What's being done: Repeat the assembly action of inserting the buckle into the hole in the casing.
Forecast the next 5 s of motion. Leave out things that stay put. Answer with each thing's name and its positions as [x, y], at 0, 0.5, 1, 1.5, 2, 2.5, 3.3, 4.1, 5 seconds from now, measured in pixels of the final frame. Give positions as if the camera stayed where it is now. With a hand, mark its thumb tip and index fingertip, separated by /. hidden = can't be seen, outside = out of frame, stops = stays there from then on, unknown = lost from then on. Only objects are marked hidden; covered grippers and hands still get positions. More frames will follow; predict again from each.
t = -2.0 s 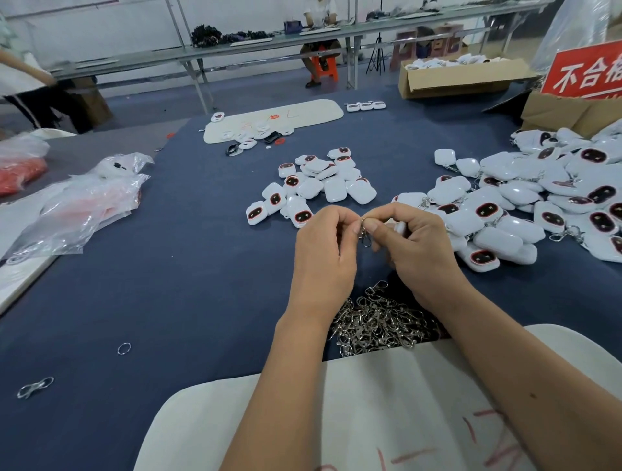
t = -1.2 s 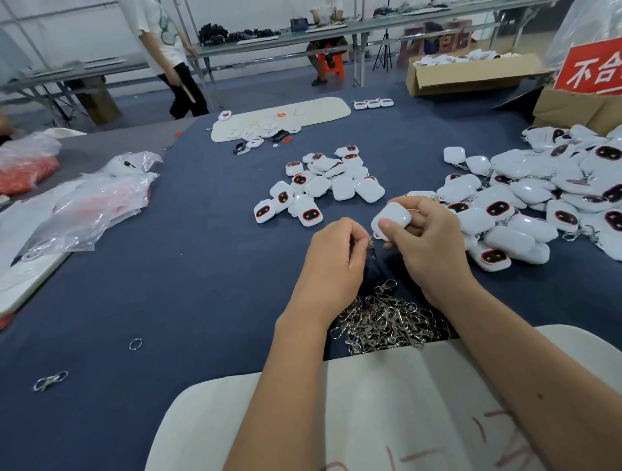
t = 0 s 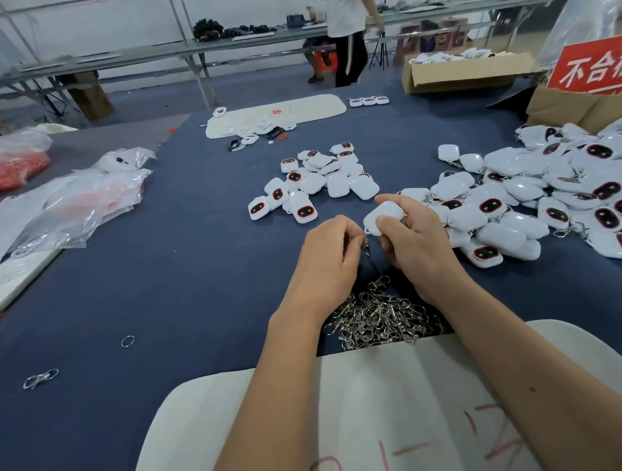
white remote casing: [384, 218] [383, 218] [382, 220] [387, 218] [385, 218] [373, 219] [384, 210] [384, 206] [387, 202]
metal keyring buckle: [366, 244] [368, 244] [365, 246] [368, 243] [362, 240] [358, 244] [359, 223] [360, 219] [361, 225]
left hand: [353, 235]/[361, 242] [355, 236]/[362, 243] [350, 236]/[357, 243] [360, 236]/[363, 237] [355, 237]/[362, 237] [346, 239]/[353, 242] [355, 224]/[353, 215] [357, 219]/[354, 213] [357, 222]/[360, 221]
right hand: [383, 220]/[371, 203] [385, 223]/[371, 207] [382, 223]/[372, 212] [384, 224]/[374, 213] [382, 224]/[372, 215] [362, 226]/[364, 214] [379, 201]/[378, 205] [384, 200]/[375, 200] [384, 198]/[378, 191]

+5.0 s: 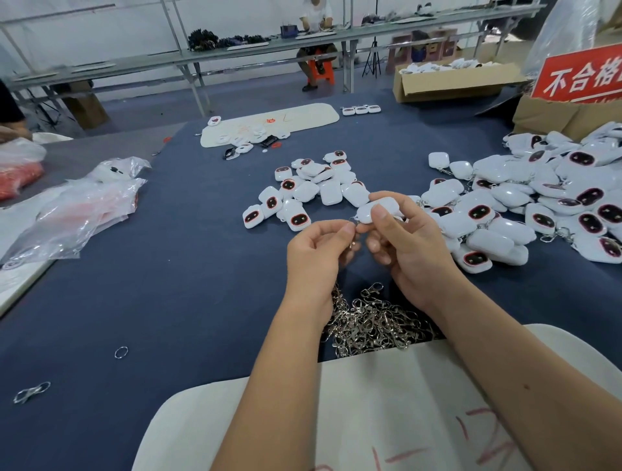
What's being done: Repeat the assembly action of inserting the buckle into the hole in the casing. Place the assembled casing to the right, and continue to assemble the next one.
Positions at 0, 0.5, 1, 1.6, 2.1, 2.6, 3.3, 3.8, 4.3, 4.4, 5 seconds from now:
white remote casing: [378, 210] [366, 218] [373, 221] [463, 205] stops
metal keyring buckle: [354, 233] [343, 225] [355, 240] hidden hidden hidden hidden hidden hidden hidden hidden
white remote casing: [298, 218] [298, 218] [298, 218] [348, 240] [357, 237] [368, 251] [381, 241] [382, 240] [384, 236] [387, 234] [380, 240]
metal keyring buckle: hidden hidden hidden hidden [336, 287] [329, 247] [346, 239] [342, 247] [352, 242] [354, 238] [350, 246]
left hand: [349, 230]/[352, 229] [335, 228]/[338, 223] [344, 239]/[354, 241] [333, 246]/[343, 240] [349, 290]/[333, 279] [327, 246]/[320, 242] [337, 238]/[333, 238] [340, 244]/[328, 238] [345, 242]/[340, 234] [348, 241]/[348, 237] [342, 241]/[347, 241]
right hand: [375, 207]/[370, 199] [360, 217]/[359, 210] [359, 220]/[368, 220] [392, 215]/[408, 191] [354, 235]/[351, 225] [331, 256]/[341, 249] [356, 236]/[353, 244] [355, 236]/[351, 231] [358, 231]/[352, 237] [360, 228]/[354, 234] [354, 236]/[347, 236]

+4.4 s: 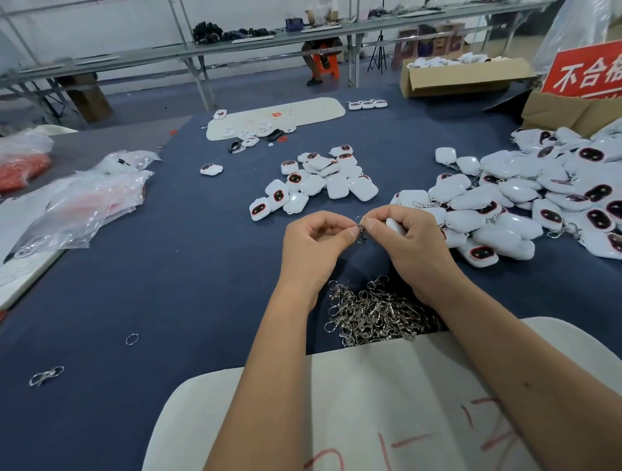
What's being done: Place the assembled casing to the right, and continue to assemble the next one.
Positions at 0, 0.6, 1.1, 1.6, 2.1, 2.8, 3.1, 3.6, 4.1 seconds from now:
white remote casing: [396, 226] [388, 233] [384, 236] [394, 230] stops
metal keyring buckle: [362, 231] [357, 239] [352, 241] [357, 240] [359, 241] [357, 242] [357, 240] [358, 228] [359, 226]

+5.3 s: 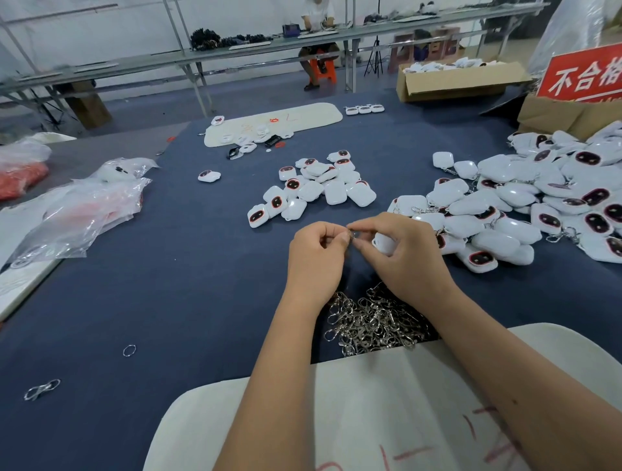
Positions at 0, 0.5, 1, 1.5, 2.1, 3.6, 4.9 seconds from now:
white remote casing: [385, 244] [383, 243] [387, 242] [391, 237] [393, 237] [395, 231] [400, 229]
metal keyring buckle: [350, 235] [354, 237] [353, 242] [359, 250] [356, 246] [369, 241] [367, 237]
left hand: [340, 237]/[351, 241] [346, 235]/[355, 239] [345, 238]/[355, 246] [351, 237]/[359, 242] [348, 235]/[358, 239] [356, 233]/[366, 230] [356, 231]/[362, 232]
right hand: [357, 240]/[351, 227] [358, 240]/[356, 235] [362, 236]/[356, 235] [364, 237]/[360, 244] [364, 235]/[361, 239] [370, 228]/[365, 240] [369, 225]/[365, 227]

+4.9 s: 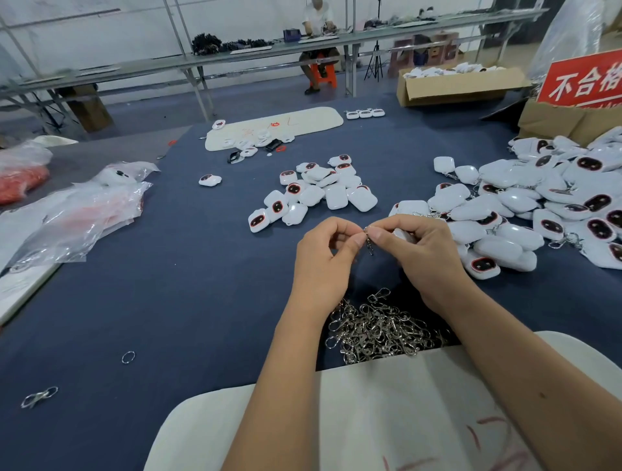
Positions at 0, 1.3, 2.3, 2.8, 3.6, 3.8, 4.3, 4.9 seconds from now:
white remote casing: [402, 235] [398, 241] [397, 244] [400, 235] [391, 232] stops
metal keyring buckle: [368, 243] [362, 249] [359, 246] [362, 246] [372, 255] [371, 258] [370, 259] [373, 246]
left hand: [357, 236]/[363, 238] [346, 238]/[359, 244] [344, 236]/[356, 245] [341, 235]/[353, 243] [352, 246]/[366, 256] [355, 248]/[368, 257] [351, 250]/[362, 257] [366, 242]/[374, 241]
right hand: [371, 230]/[366, 232] [367, 242]/[362, 240] [367, 237]/[366, 240] [369, 221]/[372, 237] [386, 222]/[378, 237] [386, 227]/[378, 239] [385, 226]/[378, 240] [388, 225]/[380, 233]

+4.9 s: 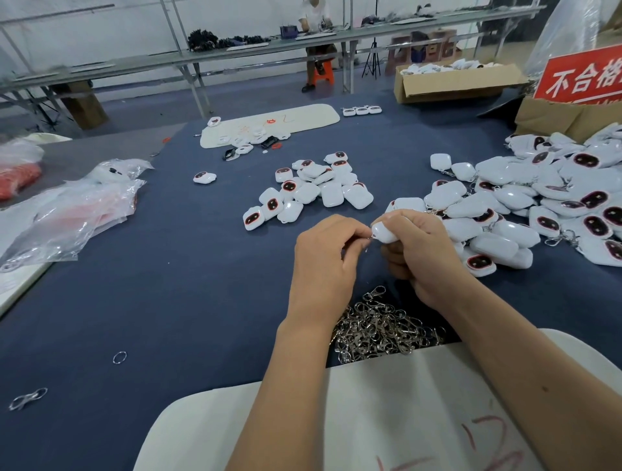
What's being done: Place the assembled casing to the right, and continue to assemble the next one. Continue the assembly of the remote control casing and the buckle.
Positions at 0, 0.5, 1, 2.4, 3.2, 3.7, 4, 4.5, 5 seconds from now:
white remote casing: [386, 231] [385, 234] [380, 224] [370, 221] [370, 219] [430, 204] stops
metal keyring buckle: [368, 244] [366, 249] [360, 229] [340, 234] [346, 231] hidden hidden hidden hidden
white remote casing: [253, 218] [253, 218] [253, 218] [253, 218] [253, 218] [253, 218] [253, 214] [364, 253] [382, 260]
left hand: [361, 240]/[369, 238] [353, 251]/[366, 252] [361, 234]/[360, 223] [341, 234]/[349, 239] [336, 231]/[346, 236] [337, 236]/[325, 218] [289, 236]/[262, 213] [329, 262]/[342, 250] [375, 286]/[364, 282]
right hand: [383, 223]/[376, 231] [382, 226]/[377, 237] [382, 211]/[376, 218] [373, 214]/[360, 211] [375, 213]/[361, 209] [410, 199]/[435, 185] [377, 217]/[387, 196] [345, 253]/[341, 227] [369, 218]/[366, 225]

